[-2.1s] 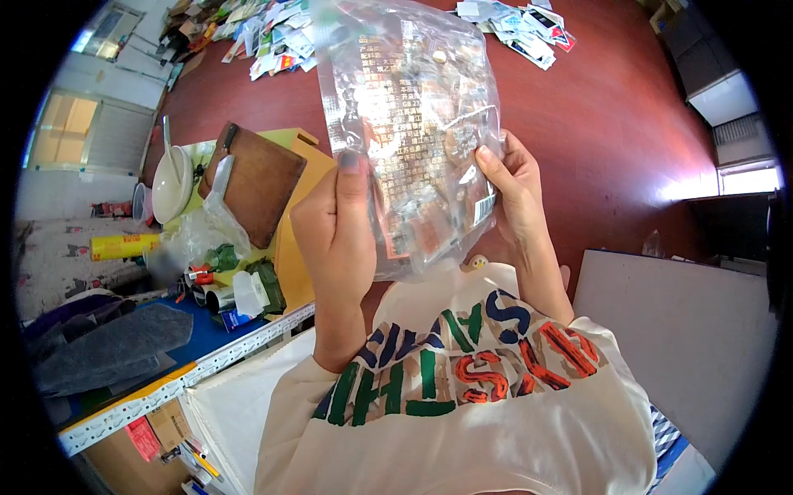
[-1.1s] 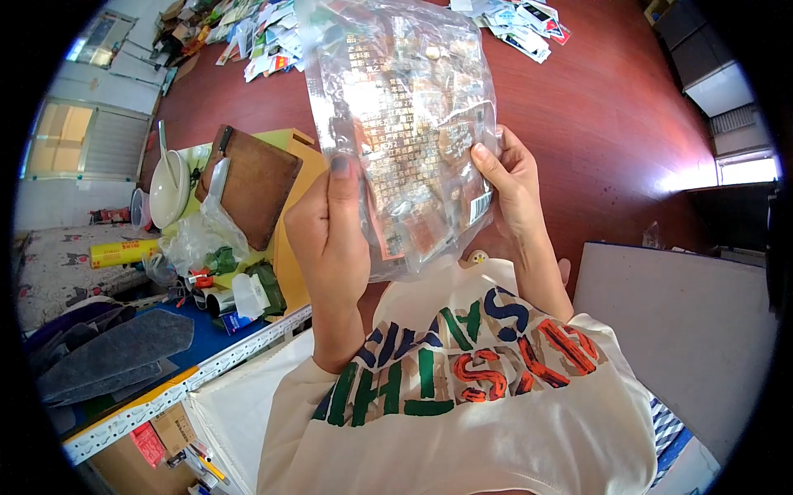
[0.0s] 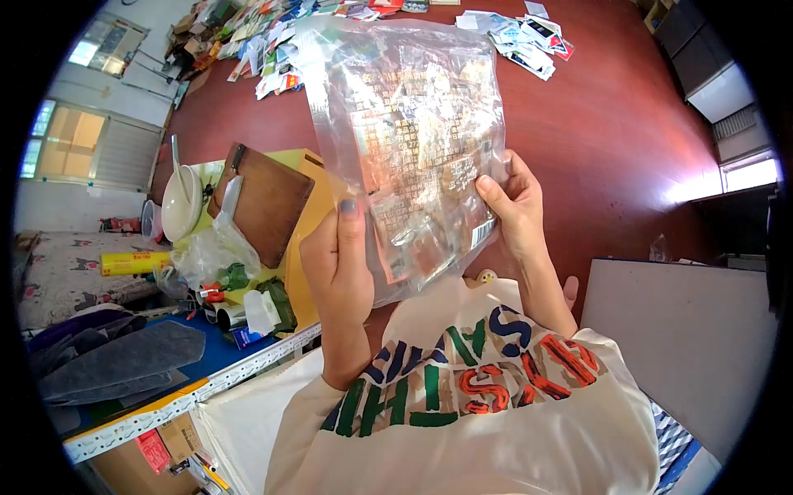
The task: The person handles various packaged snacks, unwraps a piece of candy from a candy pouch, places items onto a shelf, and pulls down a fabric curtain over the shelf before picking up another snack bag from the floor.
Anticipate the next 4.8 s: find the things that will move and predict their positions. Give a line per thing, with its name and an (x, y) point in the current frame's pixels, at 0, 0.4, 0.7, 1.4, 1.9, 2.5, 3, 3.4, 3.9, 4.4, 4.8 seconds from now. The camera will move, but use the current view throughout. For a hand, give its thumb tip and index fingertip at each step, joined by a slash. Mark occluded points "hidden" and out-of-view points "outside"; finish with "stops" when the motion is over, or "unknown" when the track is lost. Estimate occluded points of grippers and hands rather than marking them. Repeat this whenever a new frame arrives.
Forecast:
clear plastic snack bag with gold lettering: (413, 153) (413, 156) (412, 160) (415, 162) (414, 161) (417, 168) (414, 166) (413, 164) (412, 173) stops

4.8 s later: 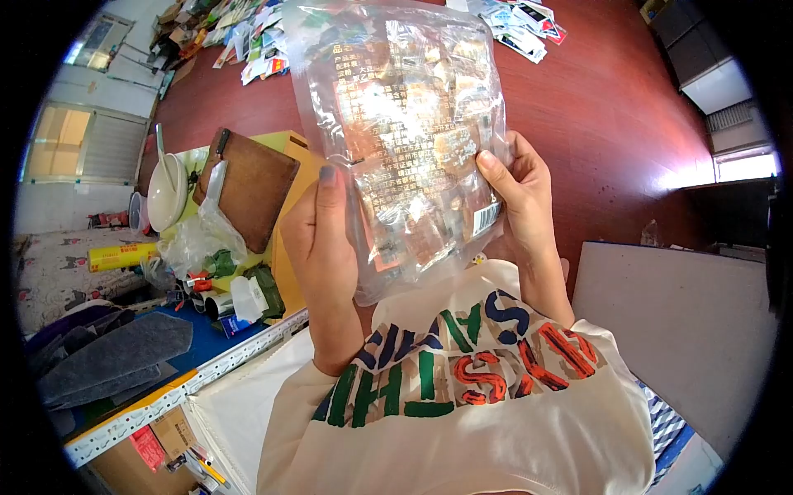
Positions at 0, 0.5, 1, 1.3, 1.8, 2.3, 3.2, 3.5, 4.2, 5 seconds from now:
left hand: (327, 170)/(353, 200) (314, 171)/(332, 212) (309, 168)/(338, 195) (313, 174)/(336, 177) (310, 173)/(338, 199) (314, 173)/(345, 203) (312, 175)/(346, 213) (310, 174)/(348, 213) (313, 162)/(335, 207) (310, 162)/(339, 162)
right hand: (481, 154)/(480, 138) (477, 156)/(479, 140) (488, 145)/(481, 137) (514, 131)/(486, 133) (507, 135)/(487, 144) (503, 137)/(480, 139) stops

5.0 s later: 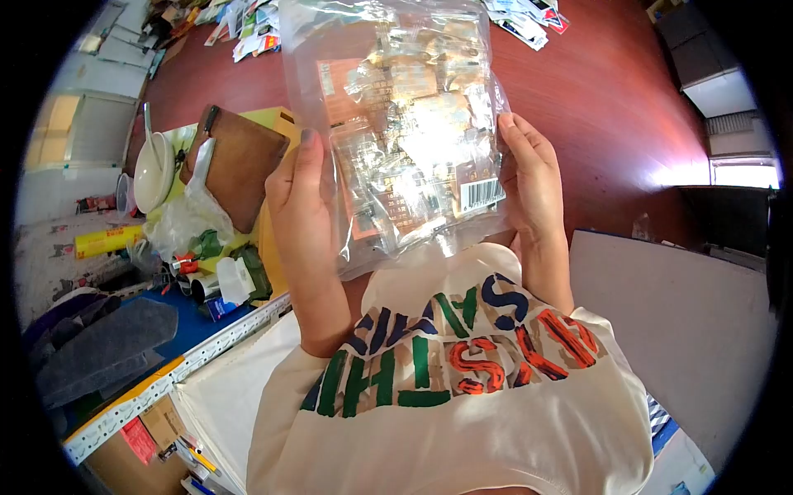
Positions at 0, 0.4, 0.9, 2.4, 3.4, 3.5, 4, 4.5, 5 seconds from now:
clear plastic snack bag with gold lettering: (396, 118) (401, 108) (404, 93) (399, 129) (398, 133) (398, 131) (401, 131) (400, 128) (401, 119)
left hand: (303, 135)/(336, 136) (305, 146)/(326, 148) (299, 161)/(310, 150) (309, 137)/(336, 173) (302, 134)/(323, 181) (303, 132)/(326, 180) (310, 124)/(333, 174) (302, 131)/(329, 174) (299, 127)/(328, 167)
right hand: (509, 117)/(487, 123) (520, 118)/(494, 117) (530, 128)/(503, 131) (514, 136)/(493, 138) (519, 138)/(499, 143) (519, 137)/(497, 141) (516, 133)/(493, 135) (519, 134)/(500, 139) (524, 134)/(506, 142)

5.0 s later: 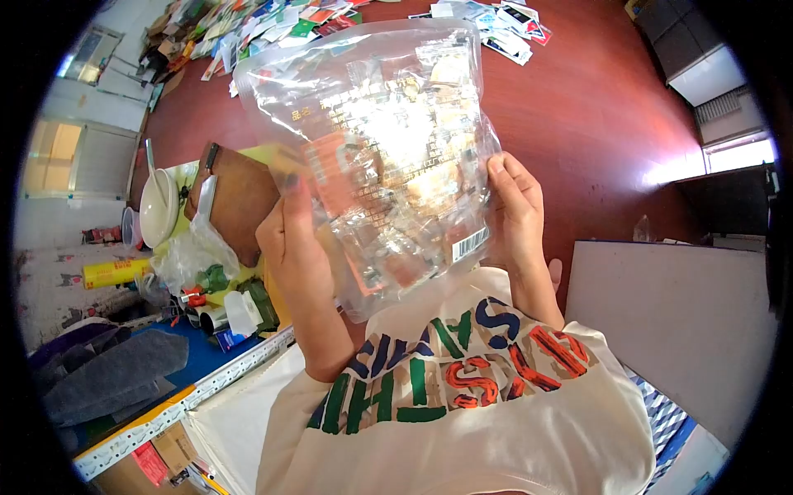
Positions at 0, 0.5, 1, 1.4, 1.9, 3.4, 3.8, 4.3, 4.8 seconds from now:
clear plastic snack bag with gold lettering: (378, 161) (382, 155) (388, 150) (388, 147) (399, 151) (385, 185) (384, 182) (389, 166) (387, 173)
left hand: (288, 177)/(316, 210) (292, 177)/(314, 183) (291, 173)/(330, 177) (299, 178)/(308, 167) (303, 176)/(329, 177) (302, 179)/(334, 186) (304, 180)/(328, 182) (301, 171)/(332, 165) (311, 166)/(340, 172)
right hand: (497, 160)/(480, 170) (500, 161)/(483, 170) (501, 161)/(488, 178) (503, 166)/(489, 185) (504, 178)/(492, 193) (489, 172)/(468, 173) (488, 167)/(470, 175) (496, 162)/(478, 169) (489, 164)/(474, 168)

